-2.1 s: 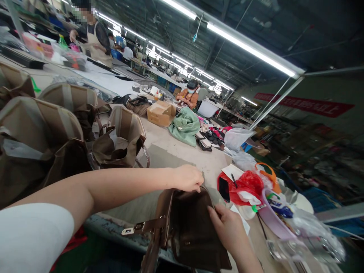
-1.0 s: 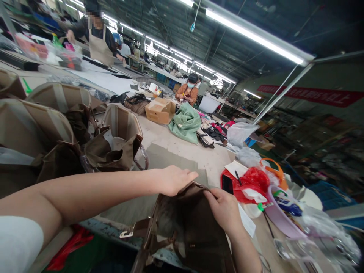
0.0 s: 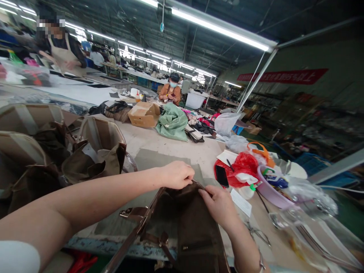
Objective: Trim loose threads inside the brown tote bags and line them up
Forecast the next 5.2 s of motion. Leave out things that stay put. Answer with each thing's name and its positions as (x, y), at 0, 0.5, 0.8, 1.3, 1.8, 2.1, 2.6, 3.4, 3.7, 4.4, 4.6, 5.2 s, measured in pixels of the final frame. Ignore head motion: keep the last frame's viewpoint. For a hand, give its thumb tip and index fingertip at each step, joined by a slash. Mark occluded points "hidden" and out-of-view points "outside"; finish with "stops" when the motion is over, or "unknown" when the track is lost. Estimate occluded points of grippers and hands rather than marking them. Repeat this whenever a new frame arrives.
brown leather tote bag: (182, 227) (180, 222) (180, 220) (175, 216) (179, 214) (181, 217) (183, 219) (185, 218) stops
left hand: (190, 182)/(188, 183) (188, 178)/(188, 180) (188, 178)/(188, 180) (184, 182)/(185, 179) (188, 179)/(189, 176) (192, 181)/(188, 177) (193, 179)/(191, 180) (195, 178)/(194, 180) (192, 176)/(192, 177) stops
right hand: (202, 190)/(207, 201) (196, 194)/(199, 183) (196, 184)/(193, 184) (198, 182)/(196, 187) (200, 181)/(199, 186) (200, 180)/(201, 187) (200, 181)/(201, 187) (201, 180)/(202, 187) stops

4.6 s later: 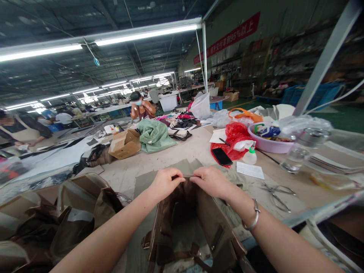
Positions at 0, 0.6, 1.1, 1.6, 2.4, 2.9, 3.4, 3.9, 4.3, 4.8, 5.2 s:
brown leather tote bag: (193, 226) (192, 225) (196, 225) (195, 224) (193, 220) (193, 218) (195, 217) (198, 216) (200, 216) stops
left hand: (183, 179)/(184, 180) (182, 178)/(183, 181) (181, 177)/(181, 179) (180, 178)/(181, 173) (175, 177)/(179, 175) (177, 176)/(181, 175) (180, 176)/(181, 178) (183, 176)/(186, 175) (185, 174)/(187, 175) (183, 173)/(185, 174) (185, 172)/(188, 167)
right hand: (191, 178)/(197, 183) (190, 177)/(195, 183) (189, 177)/(195, 184) (186, 177)/(188, 180) (189, 175)/(191, 179) (189, 174)/(191, 178) (189, 174)/(193, 178) stops

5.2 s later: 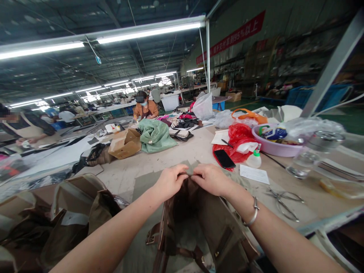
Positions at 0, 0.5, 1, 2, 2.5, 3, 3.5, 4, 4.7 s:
brown leather tote bag: (203, 224) (204, 223) (207, 224) (209, 266) (217, 272) (214, 267) (213, 265) (214, 262) (216, 259)
left hand: (186, 176)/(189, 170) (187, 176)/(191, 175) (188, 175)/(191, 176) (185, 212)/(187, 196) (180, 210)/(182, 211) (180, 212)/(182, 214) (178, 214)/(182, 216) (178, 213)/(183, 208) (179, 207)/(180, 214)
right hand: (193, 176)/(196, 181) (193, 177)/(195, 180) (194, 177)/(197, 180) (192, 199)/(193, 189) (198, 210)/(192, 203) (193, 204)/(187, 203) (191, 202)/(189, 204) (192, 206)/(189, 203) (189, 204)/(187, 202)

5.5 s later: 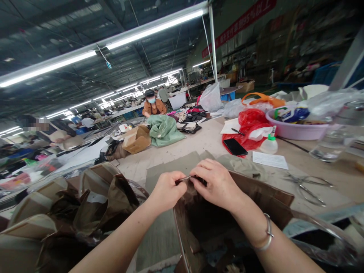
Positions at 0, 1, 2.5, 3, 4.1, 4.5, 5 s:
brown leather tote bag: (222, 226) (223, 221) (223, 221) (222, 221) (224, 222) (228, 224) (229, 222)
left hand: (183, 185)/(186, 190) (186, 185)/(188, 189) (187, 184)/(190, 190) (190, 184)/(191, 191) (188, 182)/(192, 186) (188, 182)/(194, 187) (185, 181)/(185, 191)
right hand: (195, 180)/(192, 179) (197, 178)/(193, 178) (199, 180)/(194, 180) (197, 180)/(194, 181) (197, 179)/(197, 179) (207, 177)/(199, 168) (213, 174)/(203, 160)

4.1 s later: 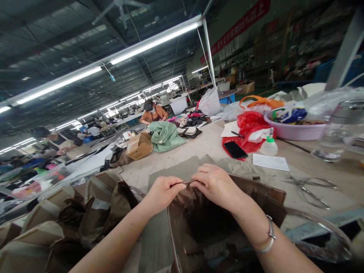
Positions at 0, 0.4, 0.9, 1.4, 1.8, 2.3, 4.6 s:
brown leather tote bag: (219, 226) (222, 228) (224, 225) (224, 226) (223, 224) (223, 225) outside
left hand: (185, 187)/(189, 190) (184, 186)/(190, 192) (182, 186)/(182, 195) (183, 185)/(186, 193) (182, 185)/(185, 193) (189, 185)/(194, 187) unknown
right hand: (193, 184)/(193, 184) (202, 181)/(194, 172) (208, 178)/(198, 165) (204, 178)/(200, 176) (201, 177)/(200, 180) (200, 178)/(196, 179) (239, 258)/(229, 257)

